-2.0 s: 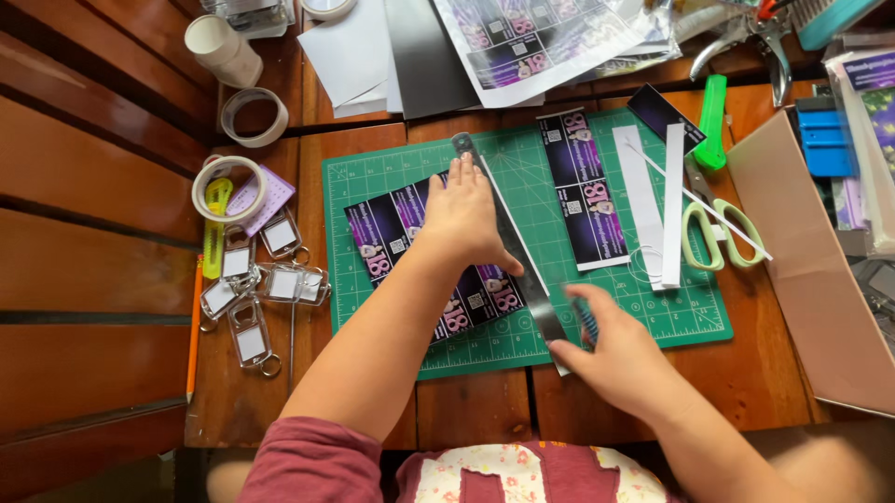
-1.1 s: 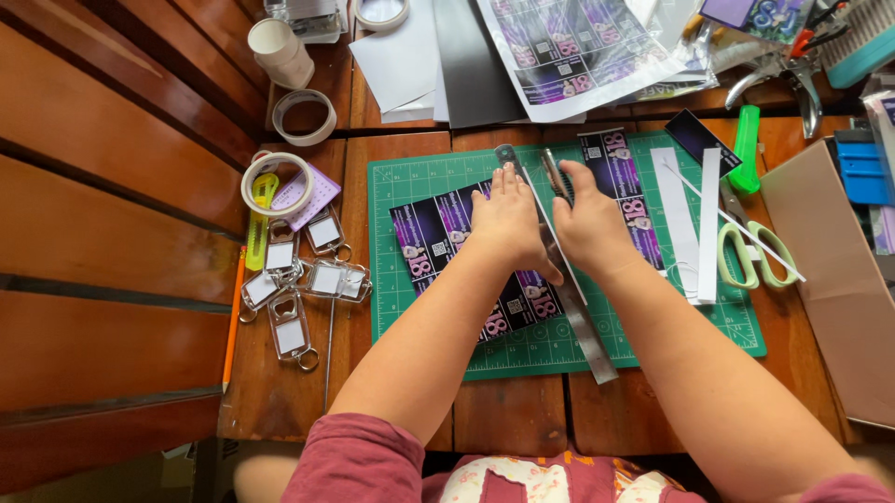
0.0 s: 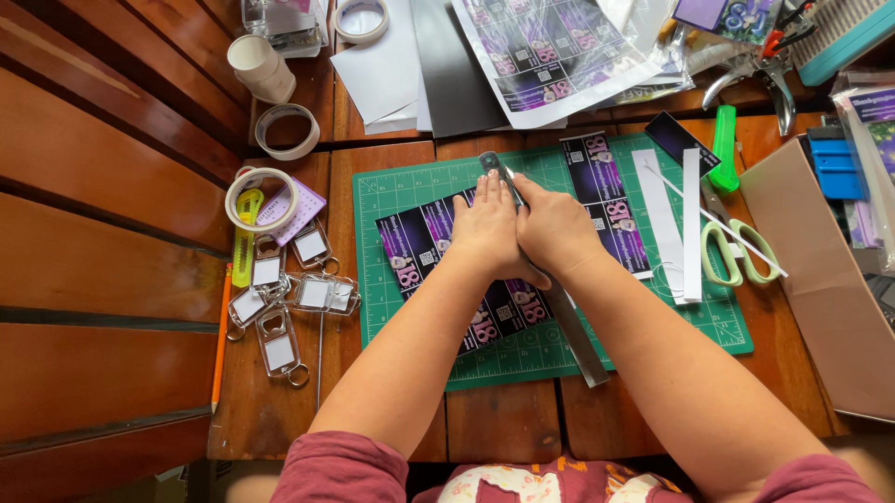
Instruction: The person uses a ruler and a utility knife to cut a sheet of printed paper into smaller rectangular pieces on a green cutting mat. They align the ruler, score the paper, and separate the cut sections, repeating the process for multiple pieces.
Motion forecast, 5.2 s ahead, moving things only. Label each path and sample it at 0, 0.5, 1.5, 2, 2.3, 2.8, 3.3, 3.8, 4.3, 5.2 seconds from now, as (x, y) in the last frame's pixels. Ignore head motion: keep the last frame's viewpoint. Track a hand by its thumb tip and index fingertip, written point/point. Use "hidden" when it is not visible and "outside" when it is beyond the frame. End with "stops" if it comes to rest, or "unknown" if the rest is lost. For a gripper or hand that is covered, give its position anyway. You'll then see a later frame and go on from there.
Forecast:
metal ruler: (545, 277) (546, 282) (540, 267) (543, 267) (543, 266) (539, 263) (539, 261) (537, 258) (534, 258) (543, 270)
black and blue utility knife: (515, 193) (520, 201) (584, 332) (640, 342) (604, 237) (572, 232) (561, 233) (547, 226) (540, 227) (629, 309)
thin white paper strip: hidden hidden (583, 234) (583, 234) (583, 234) (578, 222) (551, 230) (545, 230) (547, 243) (663, 216)
left hand: (544, 286)/(505, 184) (544, 255)/(506, 183) (552, 291)/(504, 177) (553, 291)/(505, 177) (558, 290)/(504, 181) (553, 289)/(504, 181) (554, 287)/(504, 182) (554, 287)/(505, 182) (547, 286)/(504, 183) (555, 270)/(507, 171)
right hand: (524, 209)/(513, 179) (535, 217)/(518, 189) (600, 363)/(589, 313) (648, 370)/(646, 308) (582, 281)/(603, 259) (575, 269)/(587, 241) (569, 272)/(575, 242) (558, 261)/(566, 238) (552, 264)/(557, 233) (587, 333)/(617, 313)

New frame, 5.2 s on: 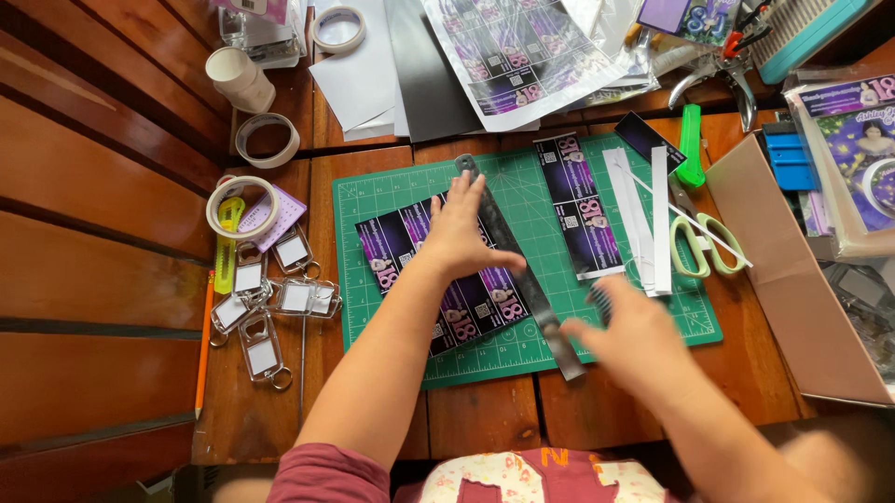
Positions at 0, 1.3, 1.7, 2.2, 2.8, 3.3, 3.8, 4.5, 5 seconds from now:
metal ruler: (519, 268) (494, 261) (472, 270) (465, 272) (461, 262) stops
black and blue utility knife: (601, 303) (584, 323) (534, 340) (530, 336) (520, 330) stops
purple printed sheet: (436, 274) (458, 251) (465, 250) stops
left hand: (529, 268)/(481, 174) (423, 279)/(380, 241) (426, 283)/(387, 237) (476, 281)/(428, 215) (482, 284)/(419, 213) stops
right hand: (562, 328)/(591, 308) (567, 368)/(551, 336) (538, 367)/(532, 322) (533, 363)/(525, 319) (526, 352)/(519, 310) stops

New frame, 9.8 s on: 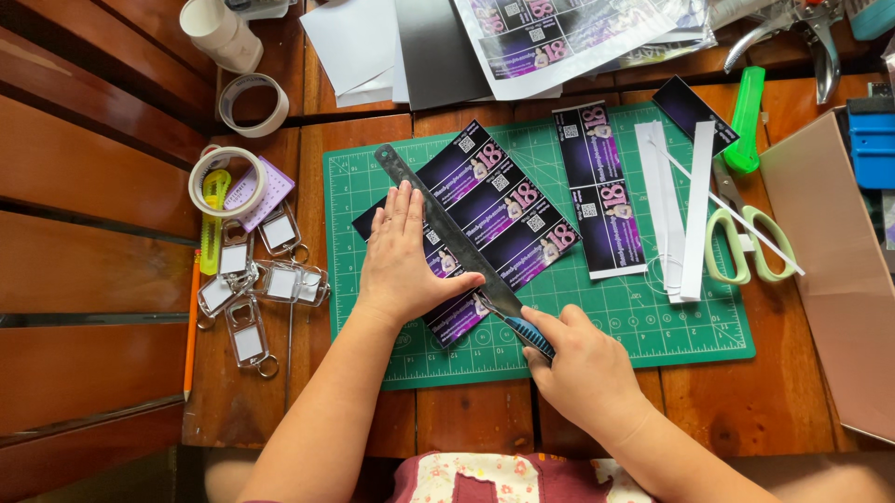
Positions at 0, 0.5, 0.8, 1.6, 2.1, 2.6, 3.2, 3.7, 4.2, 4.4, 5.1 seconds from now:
metal ruler: (461, 247) (462, 247) (462, 247) (463, 248) (470, 256) (469, 270) (393, 168) (437, 222) (462, 252) (462, 252) (470, 254)
black and blue utility knife: (523, 331) (522, 331) (521, 331) (523, 331) (484, 219) (428, 184) (419, 187) (433, 210) (488, 275) (511, 306) (589, 319)
right hand: (528, 353)/(526, 310) (528, 352)/(526, 310) (530, 353)/(526, 310) (530, 352)/(526, 311) (488, 250)/(472, 198) (435, 207)/(425, 169) (430, 198)/(416, 173) (449, 216)/(430, 188) (507, 282)/(482, 245) (530, 313)/(503, 274) (558, 360)/(608, 310)

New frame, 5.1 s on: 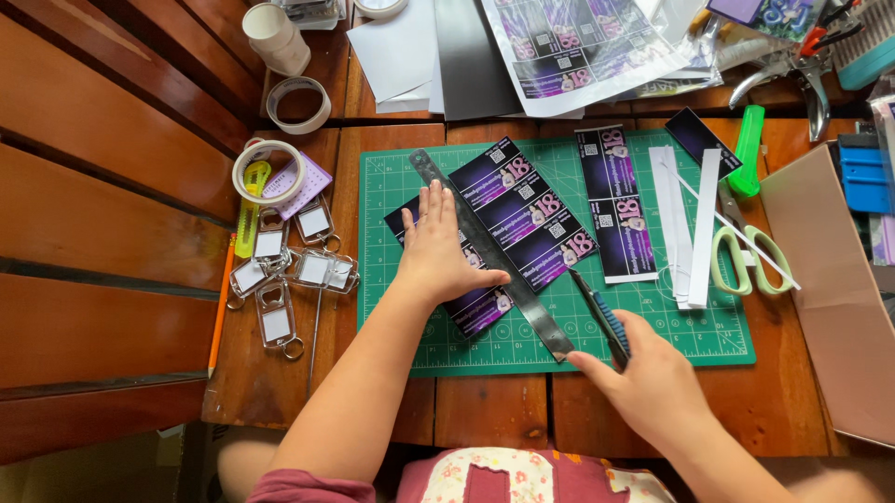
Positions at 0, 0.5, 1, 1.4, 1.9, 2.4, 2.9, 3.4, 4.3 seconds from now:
black and blue utility knife: (603, 319) (563, 320) (565, 327) (566, 327) (572, 323) (566, 261) (555, 336) (556, 330) (558, 329)
purple three-card printed piece: (523, 215) (523, 215) (523, 215) (523, 215) (523, 215) (522, 208) (527, 180) stops
right hand: (573, 355)/(619, 313) (557, 360)/(578, 339) (556, 361)/(575, 339) (556, 361)/(575, 344) (556, 361)/(580, 337) (541, 283)/(549, 283) (547, 370)/(568, 346) (555, 362)/(568, 343) (557, 360)/(568, 343)

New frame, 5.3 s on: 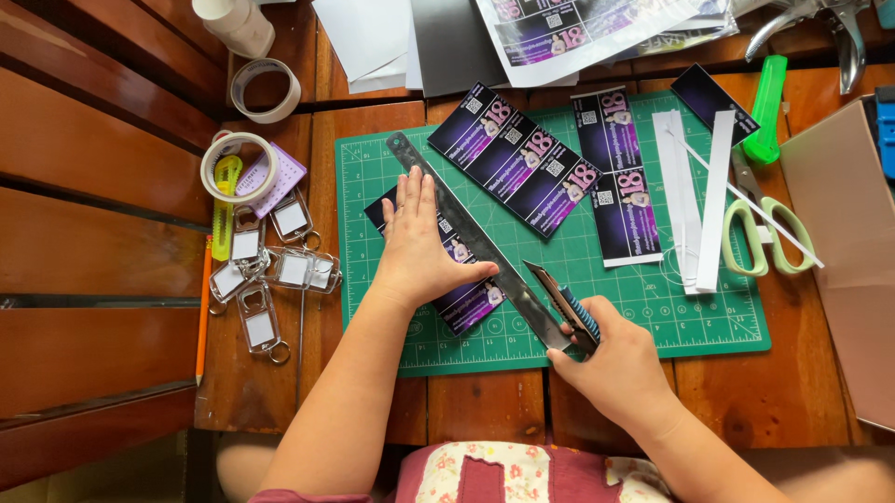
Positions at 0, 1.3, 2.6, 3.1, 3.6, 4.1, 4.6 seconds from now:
metal ruler: (481, 245) (480, 245) (406, 159) (469, 239) (476, 245) stops
black and blue utility knife: (568, 306) (567, 303) (435, 181) (471, 224) (540, 306) (594, 330) (520, 250)
right hand: (554, 355)/(571, 328) (546, 355)/(568, 329) (445, 192)/(431, 163) (486, 239)/(468, 206) (558, 333)/(540, 287) (606, 351)/(584, 311) (514, 281)/(523, 273)

